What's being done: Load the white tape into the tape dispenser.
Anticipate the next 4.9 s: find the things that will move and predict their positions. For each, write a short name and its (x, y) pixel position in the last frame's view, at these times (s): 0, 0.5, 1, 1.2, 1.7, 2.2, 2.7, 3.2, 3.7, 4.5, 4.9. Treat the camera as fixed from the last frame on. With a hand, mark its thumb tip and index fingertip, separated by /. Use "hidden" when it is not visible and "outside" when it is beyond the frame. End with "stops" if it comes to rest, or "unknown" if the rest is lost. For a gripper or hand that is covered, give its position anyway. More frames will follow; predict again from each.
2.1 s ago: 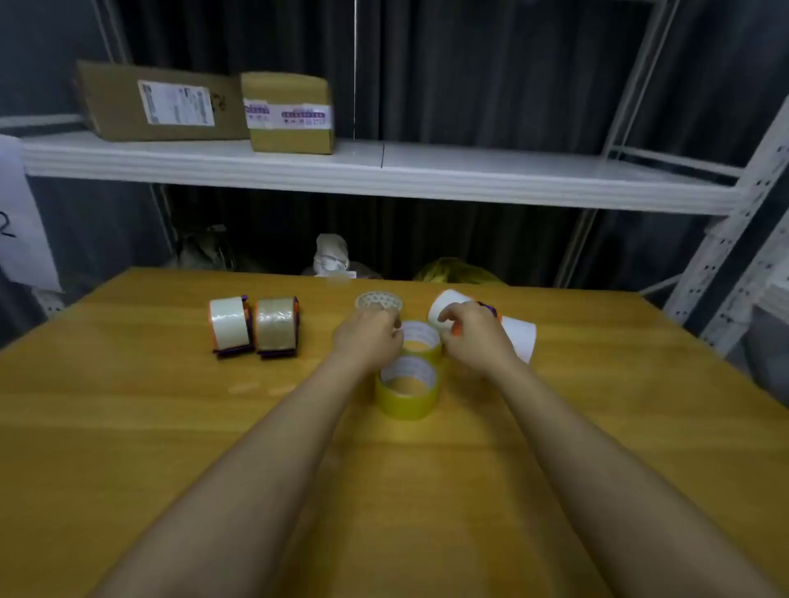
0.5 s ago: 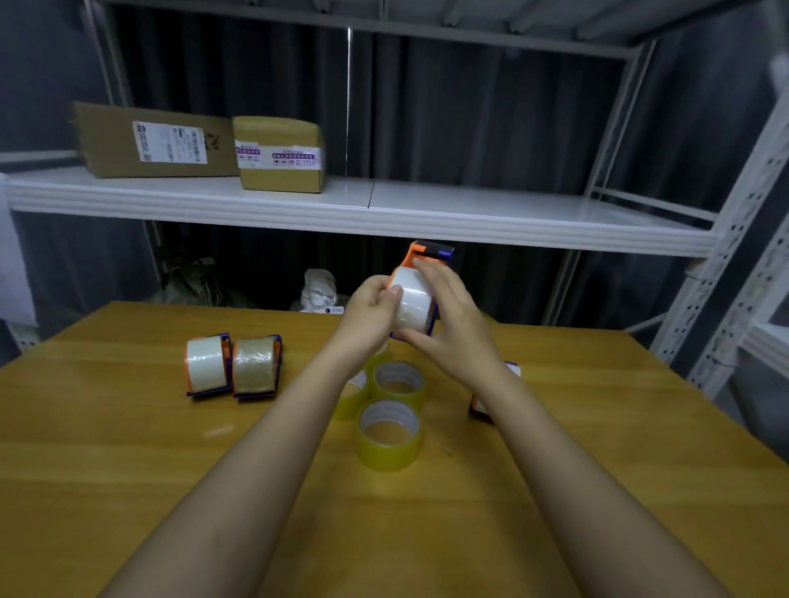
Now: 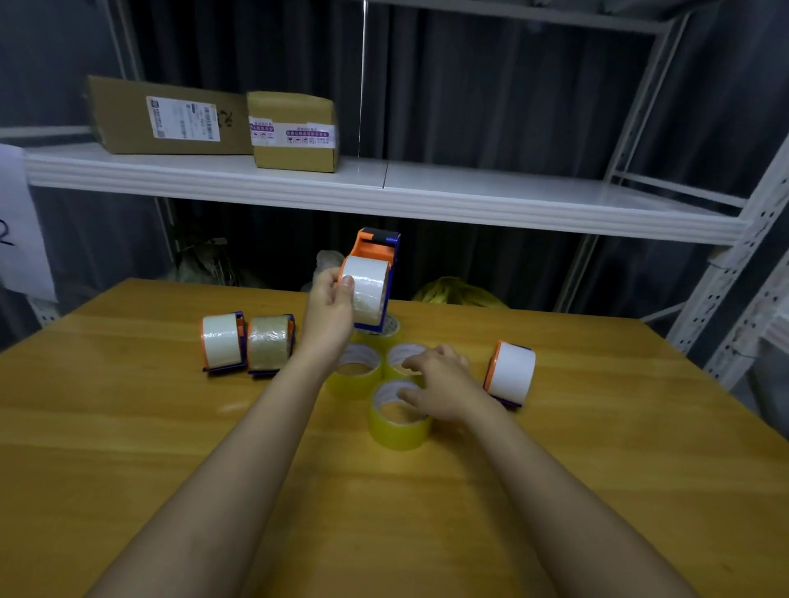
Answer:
orange and blue tape dispenser: (371, 276) (347, 272) (348, 272) (354, 274) (363, 280) (397, 321) (422, 351) (426, 360) (422, 353) (412, 355) (412, 356)
white tape roll: (364, 290) (340, 288) (342, 287) (348, 288) (357, 296) (379, 336) (394, 378) (402, 393) (404, 396) stops
yellow tape roll: (354, 371) (354, 371) (347, 363) (365, 364) (374, 366) stops
yellow tape roll: (399, 414) (424, 377) (457, 365) stops
yellow tape roll: (404, 365) (427, 339) (446, 334) stops
left hand: (346, 270)/(359, 273) (323, 272)/(332, 268) (329, 274)/(336, 270) (333, 275)/(341, 272) (339, 280)/(348, 276) (359, 314)/(371, 316) (361, 337)/(400, 350) (385, 359)/(403, 358) (380, 377)/(403, 371) (387, 373)/(409, 371) (392, 373)/(412, 369)
right hand: (402, 385)/(401, 359) (446, 350)/(435, 344) (370, 356)/(377, 328) (387, 351)/(387, 328) (400, 326)/(396, 310) (413, 332)/(415, 306) (434, 359)/(425, 343) (434, 366)/(421, 364) (416, 369)/(408, 361) (414, 382)/(404, 366) (414, 382)/(404, 367)

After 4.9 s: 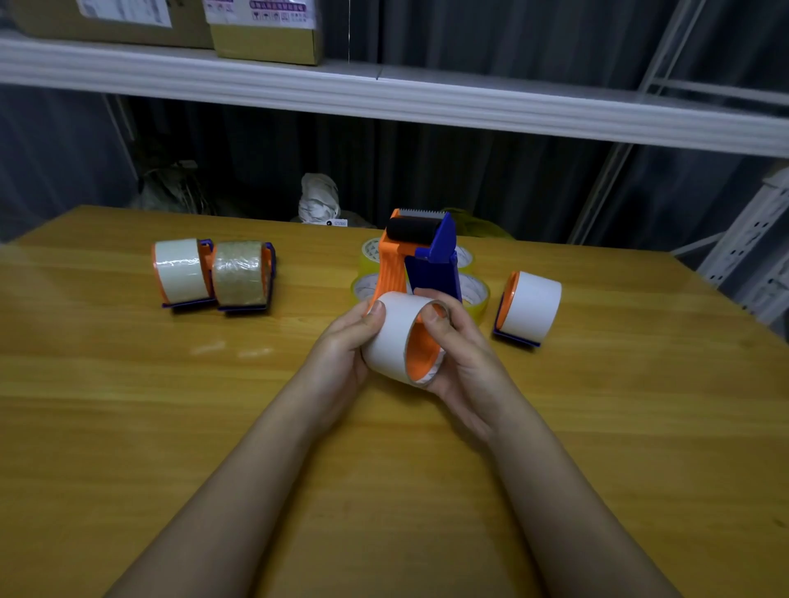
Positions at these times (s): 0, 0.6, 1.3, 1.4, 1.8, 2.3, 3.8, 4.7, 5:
left hand: (390, 301)/(415, 299) (388, 314)/(417, 301) (400, 316)/(418, 311) (397, 312)/(413, 310) (387, 300)/(409, 291) (390, 301)/(411, 294) (376, 289)/(404, 295) (375, 292)/(402, 295) (369, 289)/(393, 288)
right hand: (418, 312)/(404, 296) (420, 319)/(404, 296) (420, 319)/(407, 297) (419, 313)/(405, 293) (385, 355)/(407, 278) (380, 369)/(408, 284) (378, 380)/(415, 296) (382, 376)/(425, 297) (377, 379)/(417, 287)

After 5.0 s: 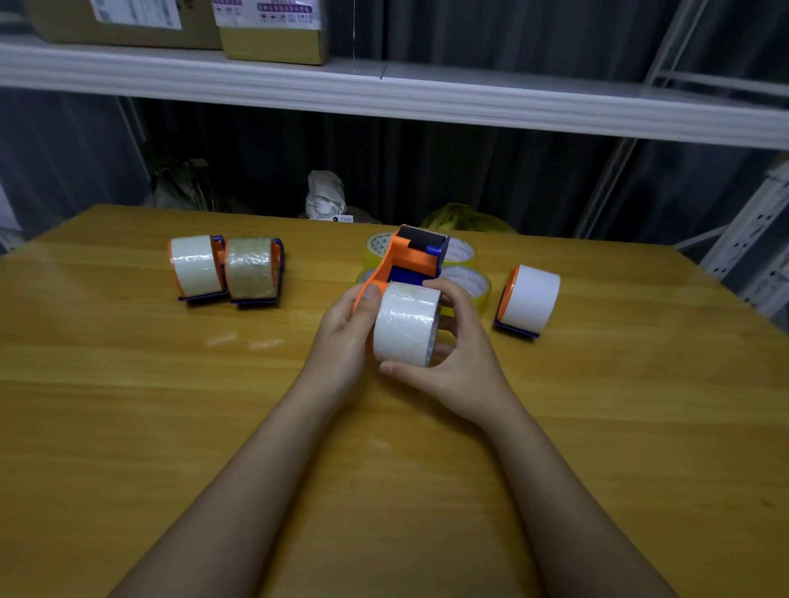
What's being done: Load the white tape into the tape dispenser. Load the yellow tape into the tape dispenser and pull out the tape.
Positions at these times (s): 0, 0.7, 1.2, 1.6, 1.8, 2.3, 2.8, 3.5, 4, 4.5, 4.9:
orange and blue tape dispenser: (407, 275) (366, 264) (373, 273) (364, 266) (357, 268) (331, 263) (303, 261) (371, 249) (372, 259) (380, 263) (374, 268)
white tape roll: (407, 324) (442, 303) (460, 305) (488, 353) (493, 351) (497, 345) (501, 339) stops
yellow tape roll: (366, 277) (366, 277) (366, 277) (366, 277) (366, 277) (366, 277) (375, 300) (413, 287) (419, 293) (417, 299) (413, 304)
left hand: (373, 282)/(396, 281) (333, 257)/(347, 251) (338, 269)/(362, 266) (326, 256)/(343, 250) (320, 255)/(335, 249) (301, 247)/(320, 246) (275, 238)/(299, 245) (338, 242)/(366, 246) (350, 262)/(376, 263) (356, 267)/(380, 262) (379, 276)/(383, 271)
right hand: (381, 366)/(419, 280) (417, 332)/(465, 257) (435, 321)/(488, 250) (460, 359)/(507, 294) (462, 354)/(513, 317) (422, 323)/(449, 277) (376, 310)/(380, 289) (426, 271)/(416, 270) (438, 281)/(428, 271) (423, 290)/(413, 274) (413, 293)/(407, 281)

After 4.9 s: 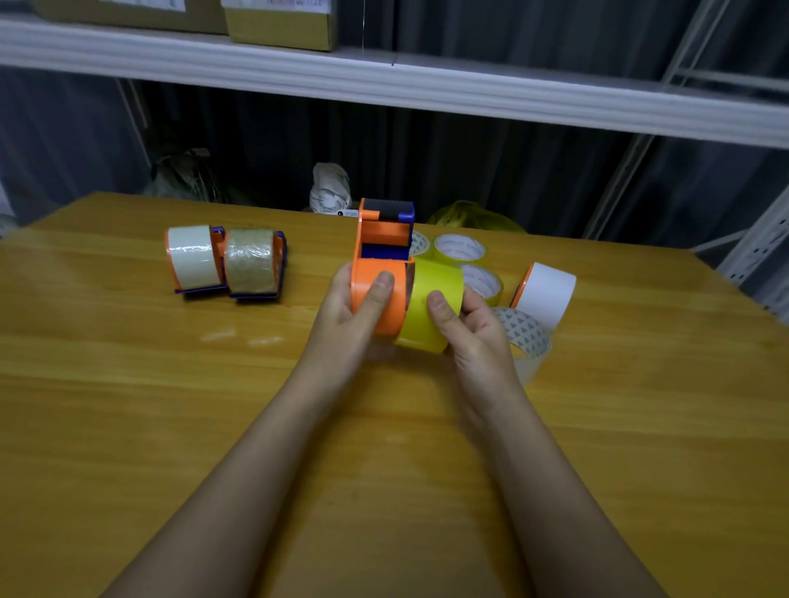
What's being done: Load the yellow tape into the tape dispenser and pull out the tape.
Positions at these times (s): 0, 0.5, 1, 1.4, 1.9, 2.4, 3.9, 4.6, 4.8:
orange and blue tape dispenser: (383, 264) (385, 269) (406, 272) (401, 267) (398, 264) (404, 272) (401, 270) (403, 249) (399, 248)
yellow tape roll: (430, 305) (430, 310) (444, 317) (444, 314) (443, 309) (429, 323) (405, 316) (393, 292) (388, 292)
left hand: (389, 273)/(394, 266) (412, 293)/(396, 270) (446, 333)/(416, 275) (440, 326)/(409, 272) (435, 316)/(403, 277) (413, 293)/(417, 283) (365, 270)/(397, 275) (340, 267)/(373, 264) (329, 271)/(377, 261)
right hand: (424, 291)/(418, 278) (440, 289)/(416, 276) (444, 303)/(431, 297) (442, 324)/(428, 313) (430, 305)/(431, 289) (437, 296)/(432, 268) (376, 356)/(416, 266) (468, 276)/(455, 304) (437, 285)/(438, 309)

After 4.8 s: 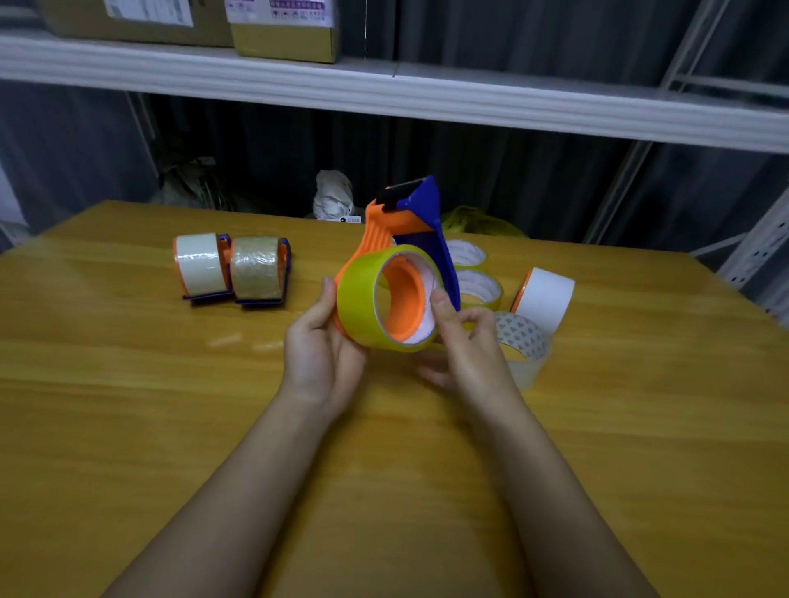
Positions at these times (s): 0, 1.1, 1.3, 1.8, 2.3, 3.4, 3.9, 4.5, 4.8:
orange and blue tape dispenser: (401, 255) (415, 258) (416, 253) (403, 248) (456, 268) (398, 344) (388, 355) stops
yellow tape roll: (390, 298) (402, 304) (405, 302) (381, 297) (401, 307) (404, 321) (400, 331) stops
left hand: (332, 278)/(379, 268) (380, 281)/(385, 278) (384, 283)/(384, 272) (373, 273)/(353, 243) (437, 323)/(405, 249) (402, 311)/(421, 308) (400, 331)/(430, 307) (391, 314)/(423, 304) (398, 325)/(423, 293)
right hand: (437, 291)/(439, 314) (434, 308)/(434, 284) (436, 302)/(437, 285) (430, 298)/(477, 259) (434, 311)/(431, 272) (438, 318)/(420, 258) (428, 324)/(411, 280) (410, 301)/(405, 274) (424, 293)/(407, 280)

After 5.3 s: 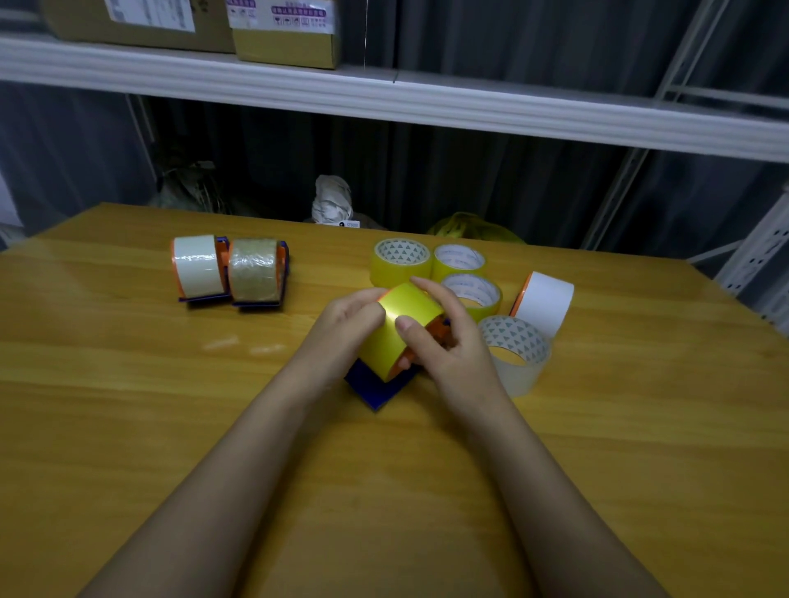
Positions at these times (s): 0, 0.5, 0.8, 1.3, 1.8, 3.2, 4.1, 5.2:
orange and blue tape dispenser: (390, 354) (389, 359) (392, 354) (390, 364) (387, 361) (389, 358) (389, 358) (403, 334)
yellow tape roll: (401, 329) (402, 330) (400, 328) (403, 330) (399, 328) (405, 323) (407, 326) (402, 354)
left hand: (400, 309)/(425, 309) (403, 312)/(425, 302) (390, 304)/(419, 312) (394, 312)/(421, 294) (396, 304)/(422, 303) (395, 319)/(427, 293) (398, 321)/(432, 298) (406, 297)/(379, 354)
right hand: (393, 316)/(405, 275) (432, 296)/(415, 296) (403, 300)/(410, 285) (402, 313)/(413, 281) (410, 295)/(413, 279) (421, 292)/(417, 286) (427, 293)/(411, 287) (414, 354)/(407, 325)

